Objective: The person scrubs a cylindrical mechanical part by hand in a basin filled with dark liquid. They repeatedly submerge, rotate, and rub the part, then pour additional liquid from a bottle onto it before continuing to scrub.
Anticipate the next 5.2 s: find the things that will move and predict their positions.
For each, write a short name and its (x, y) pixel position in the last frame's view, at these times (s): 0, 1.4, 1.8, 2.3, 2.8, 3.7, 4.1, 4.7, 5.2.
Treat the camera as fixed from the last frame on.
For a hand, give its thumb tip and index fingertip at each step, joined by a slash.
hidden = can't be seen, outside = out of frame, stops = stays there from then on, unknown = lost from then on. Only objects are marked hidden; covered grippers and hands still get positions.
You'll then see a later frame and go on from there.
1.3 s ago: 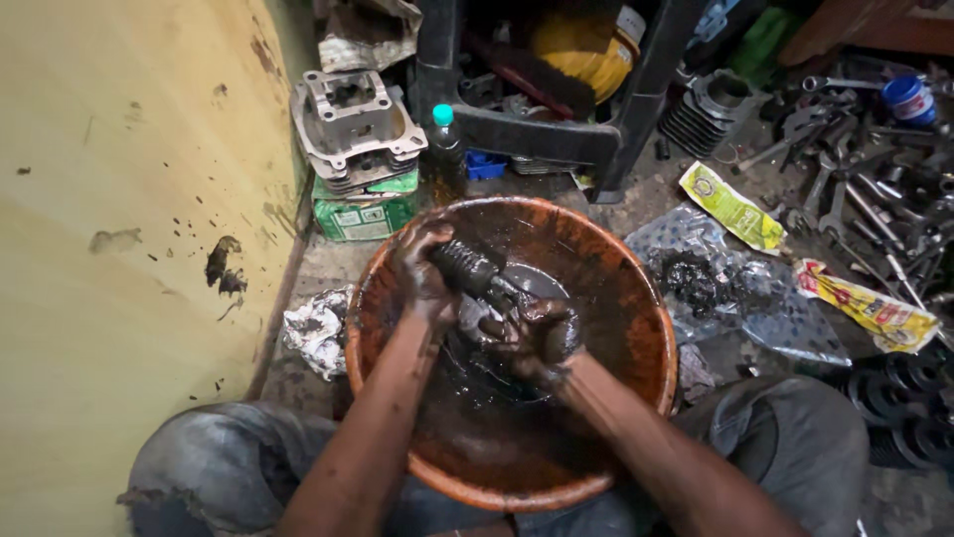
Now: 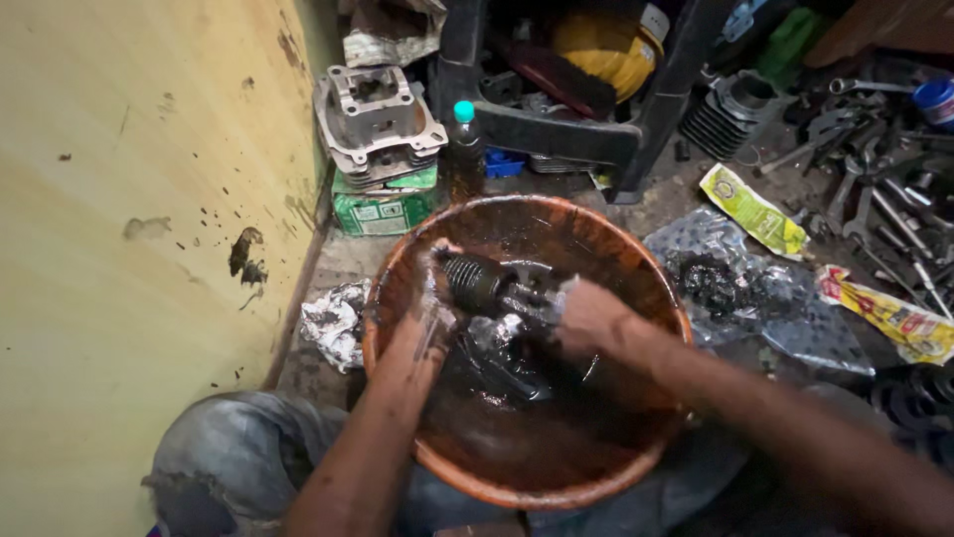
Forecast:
black ribbed cylindrical part: (475, 282) (574, 222) (551, 229) (525, 243) (507, 259) (499, 255) (490, 268) (476, 282) (475, 290)
left hand: (443, 242)/(460, 247) (552, 176)/(548, 170) (536, 187)/(534, 183) (505, 198)/(509, 200) (481, 220)/(491, 225) (470, 217)/(487, 220) (460, 226)/(483, 228) (455, 244)/(475, 247) (452, 258)/(476, 259)
right hand: (559, 332)/(562, 330) (693, 262)/(697, 263) (703, 208)/(715, 208) (712, 245)/(720, 243) (718, 250)/(742, 252) (732, 240)/(736, 243) (743, 245)/(745, 244) (684, 254)/(680, 235) (583, 356)/(592, 353)

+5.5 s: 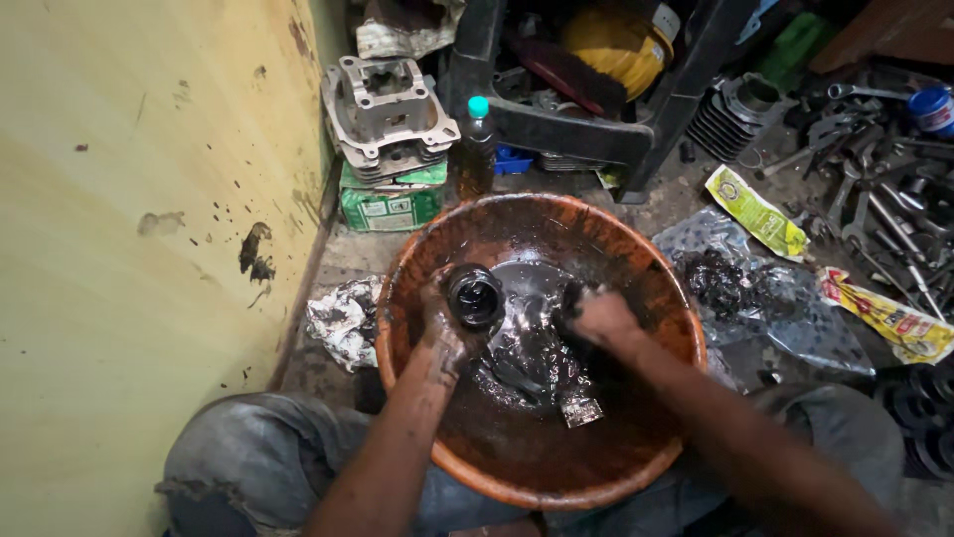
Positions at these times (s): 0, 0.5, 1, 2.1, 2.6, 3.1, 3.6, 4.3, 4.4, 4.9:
black ribbed cylindrical part: (474, 297) (493, 300) (506, 296) (463, 275) (470, 286) (471, 292) (481, 296) (500, 294) (499, 292) (446, 269)
left hand: (449, 263)/(473, 263) (473, 271)/(494, 273) (486, 266)/(506, 268) (432, 252)/(455, 239) (438, 259)/(460, 253) (443, 257)/(467, 256) (450, 260)/(475, 266) (477, 266)/(483, 257) (481, 267)/(483, 249) (409, 239)/(424, 236)
right hand: (569, 326)/(587, 324) (540, 316)/(530, 312) (556, 315)/(517, 306) (576, 297)/(534, 297) (580, 323)/(560, 306) (576, 329)/(571, 312) (558, 317)/(517, 295) (509, 356)/(500, 335) (502, 364)/(489, 342) (570, 309)/(547, 300)

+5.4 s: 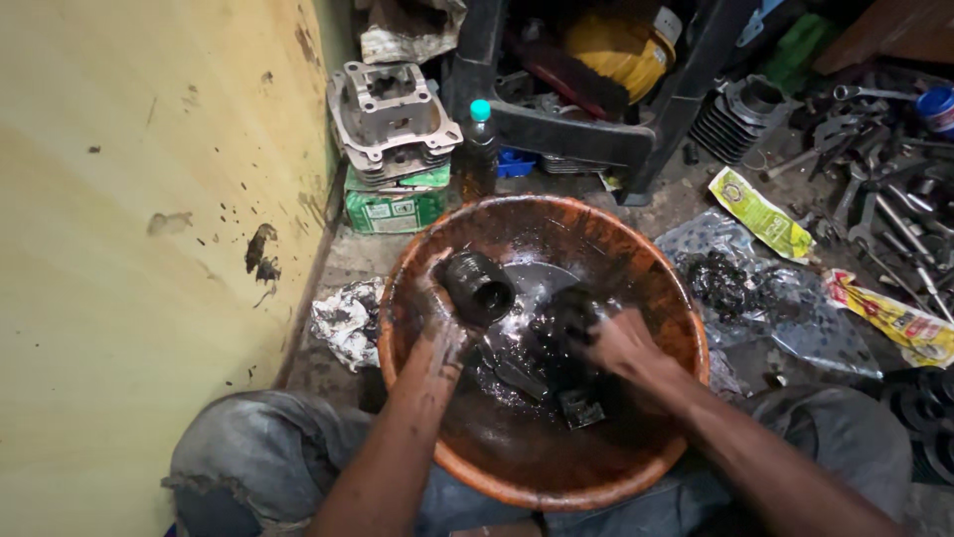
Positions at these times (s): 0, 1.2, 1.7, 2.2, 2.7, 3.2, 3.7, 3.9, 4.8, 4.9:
black ribbed cylindrical part: (477, 286) (483, 240) (480, 264) (494, 283) (496, 275) (477, 265) (475, 271) (482, 266) (479, 284) (481, 282)
left hand: (456, 250)/(474, 256) (470, 216)/(453, 184) (472, 235)/(454, 221) (486, 257)/(466, 245) (481, 240)/(474, 245) (445, 222)/(469, 218) (446, 242)/(475, 242) (453, 247)/(482, 244) (464, 249)/(466, 222) (461, 273)/(470, 236)
right hand: (578, 335)/(569, 306) (553, 314)/(519, 279) (570, 304)/(570, 293) (538, 344)/(543, 333) (537, 351)/(529, 308) (563, 329)/(571, 323) (572, 338)/(576, 340) (568, 329)/(572, 318) (531, 136)/(509, 145) (526, 121)/(504, 127)

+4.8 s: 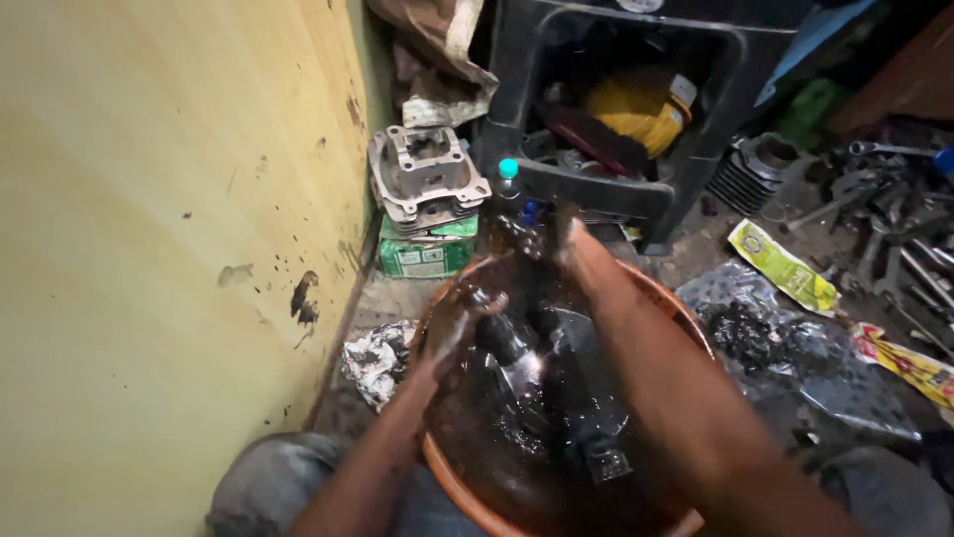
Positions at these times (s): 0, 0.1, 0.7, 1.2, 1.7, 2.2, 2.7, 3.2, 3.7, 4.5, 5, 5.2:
black ribbed cylindrical part: (498, 336) (500, 334) (513, 333) (520, 349) (521, 354) (526, 351) (532, 363) (529, 359) (524, 356) (512, 348) stops
plastic bottle with teal cap: (505, 212) (509, 209) (629, 242) (662, 271) (672, 273) (682, 272) (670, 276) (659, 287) (669, 279) (656, 293) (691, 267) (684, 283)
left hand: (484, 301)/(487, 275) (480, 325)/(490, 288) (508, 341)/(510, 305) (510, 373)/(513, 325) (509, 373)/(521, 329) (523, 373)/(501, 329) (537, 380)/(531, 334) (528, 371)/(525, 329) (485, 329)/(499, 322) (494, 334)/(508, 328) (488, 328)/(508, 335) (489, 323)/(512, 335)
right hand: (550, 194)/(529, 202) (546, 180)/(525, 185) (642, 237)/(625, 239) (643, 265)/(629, 260) (686, 259)/(658, 256) (684, 260)/(668, 256) (661, 265)/(651, 263) (646, 264)/(638, 262) (678, 250)/(661, 250) (663, 256)/(647, 256) (683, 256)/(662, 248) (676, 249)/(661, 249)

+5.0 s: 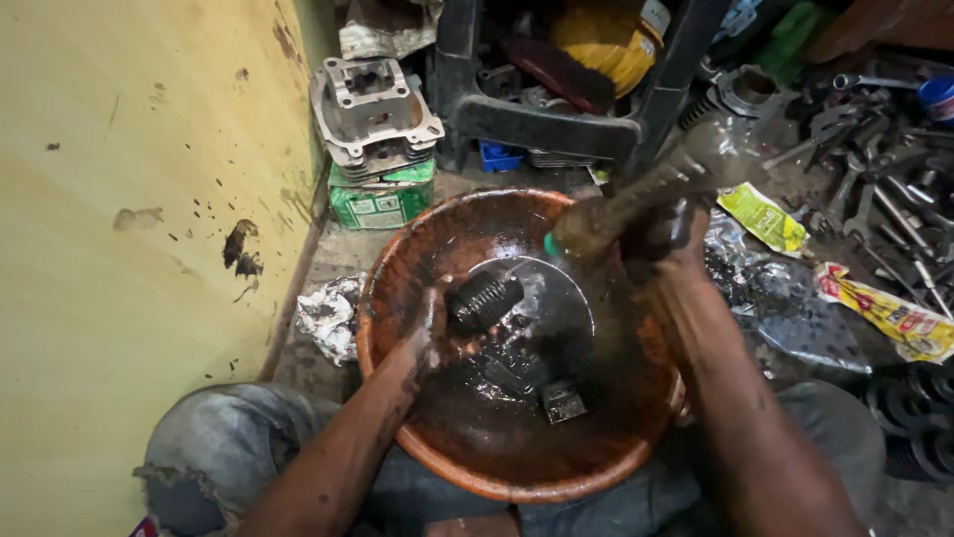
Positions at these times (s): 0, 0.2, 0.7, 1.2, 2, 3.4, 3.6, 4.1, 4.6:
black ribbed cylindrical part: (483, 301) (481, 295) (479, 310) (486, 317) (482, 310) (496, 325) (505, 311) (507, 324) (506, 324)
plastic bottle with teal cap: (653, 188) (639, 200) (635, 194) (634, 198) (621, 199) (634, 204) (631, 212) (642, 218) (640, 204)
left hand: (462, 277)/(484, 284) (463, 272)/(488, 284) (474, 272)/(498, 294) (478, 276)/(502, 299) (476, 278)/(499, 293) (495, 302)/(503, 304) (515, 318)/(508, 300) (520, 337)/(511, 288) (505, 350)/(508, 290)
right hand: (661, 193)/(639, 186) (652, 185)/(637, 185) (638, 173)/(632, 177) (631, 189)/(622, 186) (616, 201)/(600, 198) (635, 199)/(621, 198) (654, 203)/(637, 197) (658, 200)/(638, 199) (655, 193)/(635, 191)

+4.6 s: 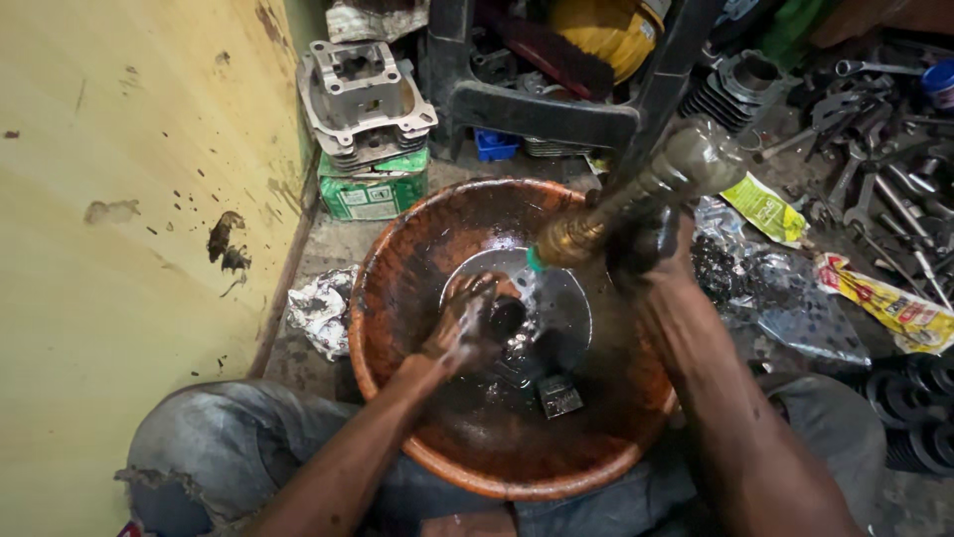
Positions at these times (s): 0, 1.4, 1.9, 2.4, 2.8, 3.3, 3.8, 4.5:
black ribbed cylindrical part: (504, 316) (500, 298) (513, 309) (514, 302) (510, 299) (504, 290) (509, 301) (510, 302)
plastic bottle with teal cap: (641, 195) (628, 199) (623, 197) (624, 206) (629, 196) (620, 205) (591, 231) (577, 234)
left hand: (503, 342)/(506, 282) (511, 315)/(503, 281) (523, 318)/(514, 291) (537, 336)/(500, 286) (529, 334)/(504, 265) (526, 323)/(494, 268) (535, 341)/(495, 269) (503, 318)/(503, 276)
right hand: (657, 185)/(637, 183) (646, 189)/(631, 187) (636, 188)/(626, 186) (618, 188)/(612, 190) (629, 186)/(615, 189) (628, 197)/(616, 200) (596, 211)/(588, 203) (563, 229)/(556, 223)

